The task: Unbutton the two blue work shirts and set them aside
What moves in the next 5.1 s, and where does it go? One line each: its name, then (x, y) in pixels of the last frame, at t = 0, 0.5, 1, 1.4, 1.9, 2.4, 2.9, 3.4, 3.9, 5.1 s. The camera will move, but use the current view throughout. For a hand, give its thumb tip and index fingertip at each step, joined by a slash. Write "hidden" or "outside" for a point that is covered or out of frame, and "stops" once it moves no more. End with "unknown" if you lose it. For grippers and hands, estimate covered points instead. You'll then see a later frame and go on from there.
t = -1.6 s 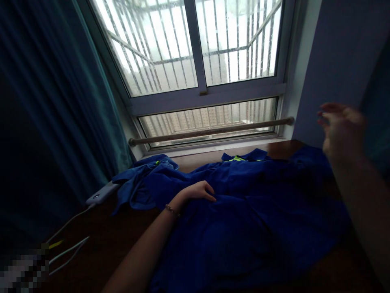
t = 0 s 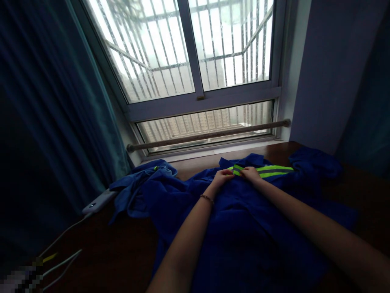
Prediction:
left hand: (235, 176)/(233, 174) (228, 172)/(227, 171) (230, 173)/(229, 172) (228, 173)/(228, 172) (231, 175)/(230, 171) (231, 179)/(232, 176) (235, 179)/(233, 175) (212, 168)/(210, 166) (206, 165)/(204, 162) (228, 177)/(226, 174)
right hand: (241, 168)/(240, 172) (233, 171)/(232, 169) (231, 173)/(232, 173) (232, 173)/(233, 173) (232, 171)/(233, 173) (230, 174)/(233, 177) (235, 169)/(234, 172) (248, 159)/(246, 161) (224, 179)/(224, 179) (230, 174)/(229, 172)

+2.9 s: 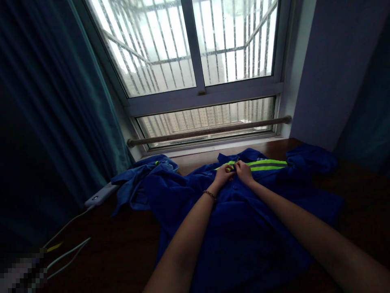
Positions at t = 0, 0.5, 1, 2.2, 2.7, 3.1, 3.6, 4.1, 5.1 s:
left hand: (236, 173)/(234, 170) (213, 162)/(211, 161) (207, 160)/(205, 157) (229, 172)/(227, 169) (228, 170)/(228, 167) (227, 172)/(227, 172) (225, 170)/(226, 168) (229, 174)/(228, 172) unknown
right hand: (236, 164)/(235, 167) (249, 155)/(247, 156) (225, 173)/(225, 173) (231, 169)/(229, 167) (230, 168)/(231, 167) (227, 168)/(229, 168) (229, 168)/(230, 169) (227, 170)/(230, 172) (252, 151)/(252, 153)

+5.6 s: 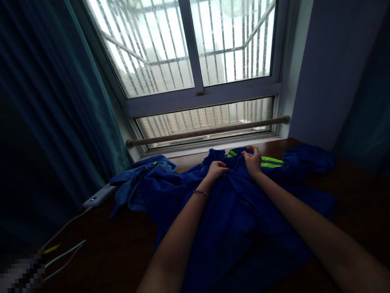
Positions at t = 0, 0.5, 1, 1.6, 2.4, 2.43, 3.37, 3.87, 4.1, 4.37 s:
left hand: (230, 170)/(227, 168) (226, 174)/(226, 172) (226, 175)/(226, 173) (224, 173)/(223, 169) (228, 174)/(227, 173) (228, 174)/(226, 173) (227, 172)/(226, 172) (226, 170)/(225, 170) (216, 164)/(216, 164) (210, 164)/(209, 164)
right hand: (244, 151)/(246, 147) (229, 169)/(227, 169) (227, 171)/(227, 170) (228, 170)/(228, 170) (229, 168)/(229, 170) (229, 168)/(229, 170) (228, 168)/(229, 170) (229, 168)/(230, 170) (235, 162)/(236, 164) (240, 157)/(242, 159)

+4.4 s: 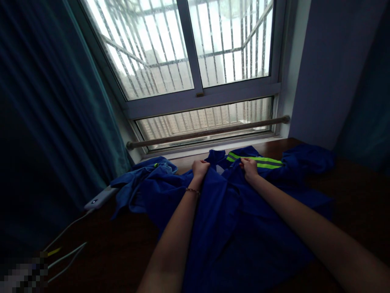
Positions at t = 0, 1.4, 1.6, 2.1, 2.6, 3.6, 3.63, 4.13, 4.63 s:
left hand: (210, 165)/(209, 165) (223, 177)/(223, 174) (223, 179)/(224, 175) (221, 176)/(221, 175) (224, 173)/(223, 173) (224, 175)/(225, 174) (225, 175)/(226, 174) (212, 168)/(210, 168) unknown
right hand: (240, 158)/(242, 159) (223, 174)/(224, 174) (225, 173)/(226, 174) (225, 172)/(225, 174) (225, 170)/(225, 172) (225, 168)/(228, 173) (226, 168)/(228, 172) (235, 160)/(235, 164) (243, 158)/(244, 160)

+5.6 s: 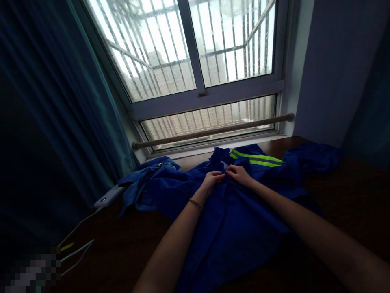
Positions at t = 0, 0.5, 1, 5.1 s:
royal blue work shirt with neon stripes: (237, 206) (237, 206) (237, 206) (131, 156)
left hand: (226, 176)/(224, 174) (227, 176)/(226, 175) (223, 175)/(223, 173) (153, 163)/(148, 158)
right hand: (226, 172)/(226, 174) (226, 173)/(227, 174) (227, 173)/(227, 175) (229, 163)/(227, 166)

